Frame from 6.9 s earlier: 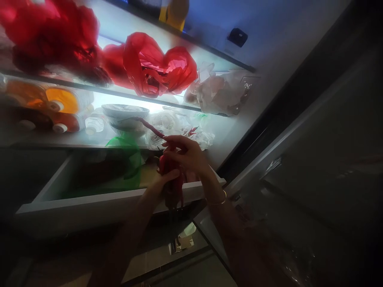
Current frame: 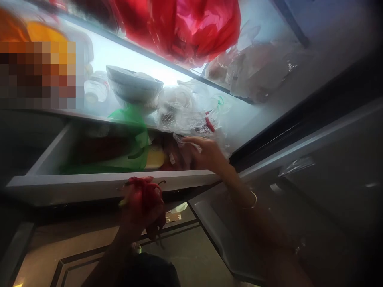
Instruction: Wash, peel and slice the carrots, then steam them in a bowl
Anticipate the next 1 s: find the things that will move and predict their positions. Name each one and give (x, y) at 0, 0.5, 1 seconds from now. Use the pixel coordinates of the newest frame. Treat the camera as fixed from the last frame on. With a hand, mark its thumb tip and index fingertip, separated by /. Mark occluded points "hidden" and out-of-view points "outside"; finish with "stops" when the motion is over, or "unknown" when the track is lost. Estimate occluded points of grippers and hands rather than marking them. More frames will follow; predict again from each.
right hand: (186, 145)/(178, 142) (180, 150)/(180, 148) (193, 149)/(195, 149)

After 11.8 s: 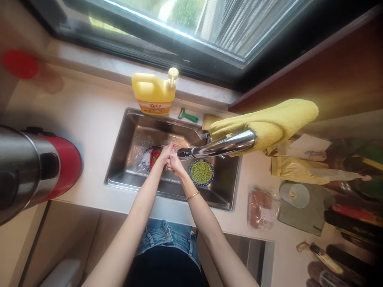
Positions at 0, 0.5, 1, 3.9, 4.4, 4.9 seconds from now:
bunch of chili peppers: (156, 157) (156, 157) (156, 157) hidden (166, 162) (174, 171)
left hand: (174, 142)/(177, 144) (167, 149)/(164, 144) (168, 163)/(161, 156) (160, 160)/(155, 152) (166, 150)/(162, 146) unknown

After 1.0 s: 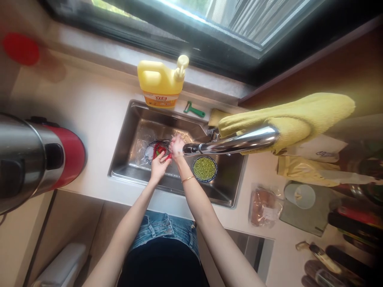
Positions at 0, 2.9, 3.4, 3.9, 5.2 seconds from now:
bunch of chili peppers: (159, 151) hidden (170, 156) (178, 166) hidden
left hand: (171, 158)/(165, 150) (164, 154)/(159, 146) (169, 144)/(166, 140) unknown

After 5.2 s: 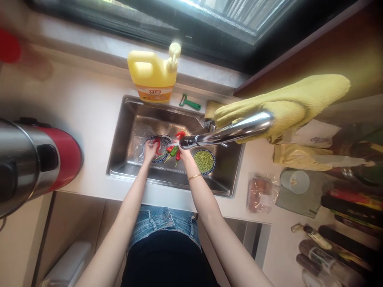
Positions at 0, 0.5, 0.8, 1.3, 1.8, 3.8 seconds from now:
bunch of chili peppers: hidden (176, 159) (173, 154) (169, 147) (176, 160) (263, 149)
patterned bowl with pinkish food: (156, 150) (156, 150) (156, 150) (156, 150) (156, 150) (168, 153)
left hand: (158, 145)/(151, 141) (160, 146)/(157, 139) (169, 148)/(166, 137) (154, 143)/(151, 137) (164, 144)/(161, 137) (181, 156)/(179, 151)

